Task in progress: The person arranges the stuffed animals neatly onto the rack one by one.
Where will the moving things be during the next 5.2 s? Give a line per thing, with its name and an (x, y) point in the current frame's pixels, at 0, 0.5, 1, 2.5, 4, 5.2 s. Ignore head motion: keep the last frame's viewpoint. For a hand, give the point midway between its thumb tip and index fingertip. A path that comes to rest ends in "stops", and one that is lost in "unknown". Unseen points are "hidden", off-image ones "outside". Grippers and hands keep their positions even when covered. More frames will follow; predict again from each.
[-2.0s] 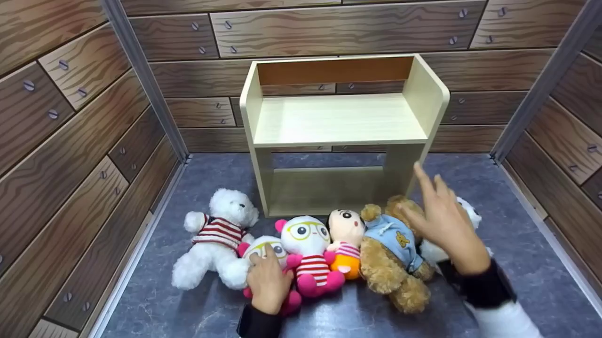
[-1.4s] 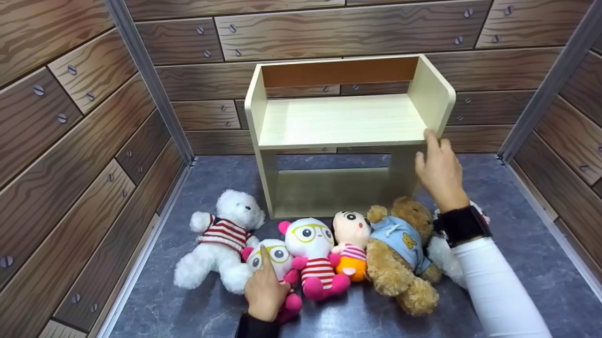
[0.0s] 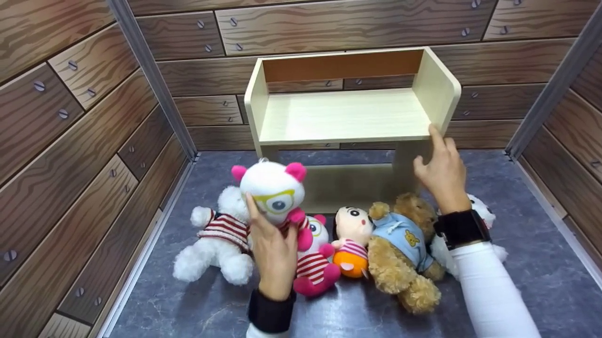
small pink and white panda plush with glasses: (277, 207) (302, 134) (311, 104) (306, 81) (304, 75) (285, 75)
left hand: (283, 212) (304, 145) (320, 121) (322, 111) (329, 110) (315, 113)

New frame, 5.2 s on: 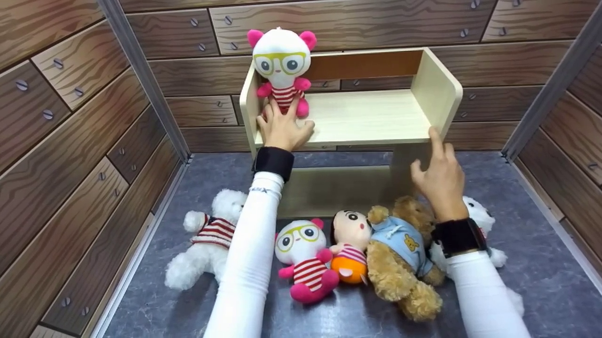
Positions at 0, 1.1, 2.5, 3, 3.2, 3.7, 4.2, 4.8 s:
left hand: (313, 114) (312, 112) (311, 112) (311, 113) (311, 113) (310, 112) (280, 101) (263, 122)

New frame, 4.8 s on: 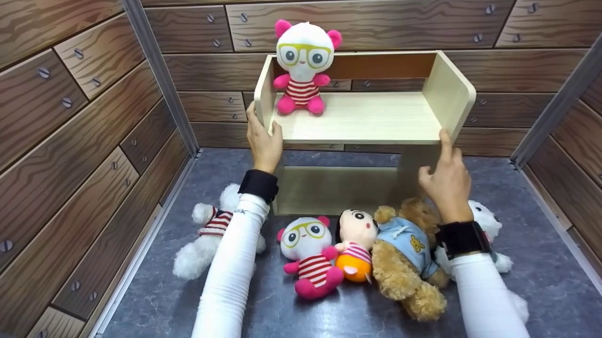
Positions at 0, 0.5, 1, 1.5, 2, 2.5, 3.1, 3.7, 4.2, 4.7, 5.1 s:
larger pink and white panda plush with glasses: (310, 255) (310, 255) (310, 255) (310, 255) (305, 253) (306, 259) (315, 242) (383, 166) (393, 107) (381, 98) (379, 96)
right hand: (440, 154) (439, 155) (401, 181) (317, 233) (317, 245) (320, 248) (336, 234) (402, 168) (410, 115) (387, 117) (378, 129)

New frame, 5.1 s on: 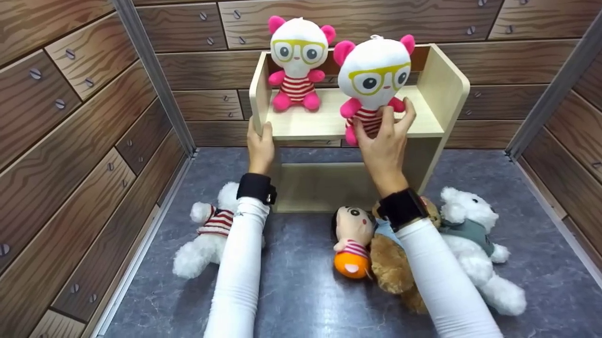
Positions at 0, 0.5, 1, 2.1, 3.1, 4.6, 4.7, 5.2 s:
larger pink and white panda plush with glasses: (373, 90) (371, 87) (370, 87) (368, 74) (363, 68) (357, 65) stops
right hand: (373, 123) (375, 121) (368, 125) (359, 112) (355, 107) (345, 105) stops

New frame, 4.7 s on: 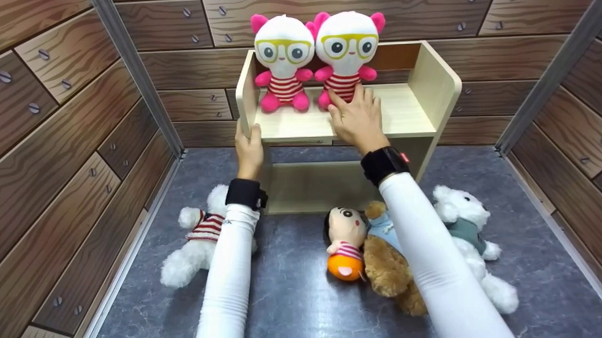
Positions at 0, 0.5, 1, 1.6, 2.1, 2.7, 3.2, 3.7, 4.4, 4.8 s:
Shin-chan doll with orange shorts: (345, 243) (345, 243) (345, 243) (345, 243) (345, 243) (345, 243) (345, 243) (345, 243) (335, 242) (331, 245)
right hand: (337, 104) (336, 104) (336, 105) (337, 105) (338, 106) (352, 126) (347, 136) (337, 224) (343, 241) (344, 242)

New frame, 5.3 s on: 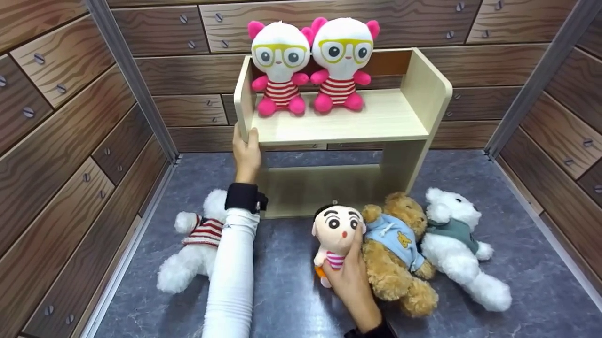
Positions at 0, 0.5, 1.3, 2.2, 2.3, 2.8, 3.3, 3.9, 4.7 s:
Shin-chan doll with orange shorts: (337, 244) (381, 198) (416, 109) (406, 82) (406, 81) (401, 77) (397, 74) stops
right hand: (351, 245) (393, 209) (424, 125) (413, 94) (412, 92) (409, 92) (398, 108) (388, 105) (386, 103)

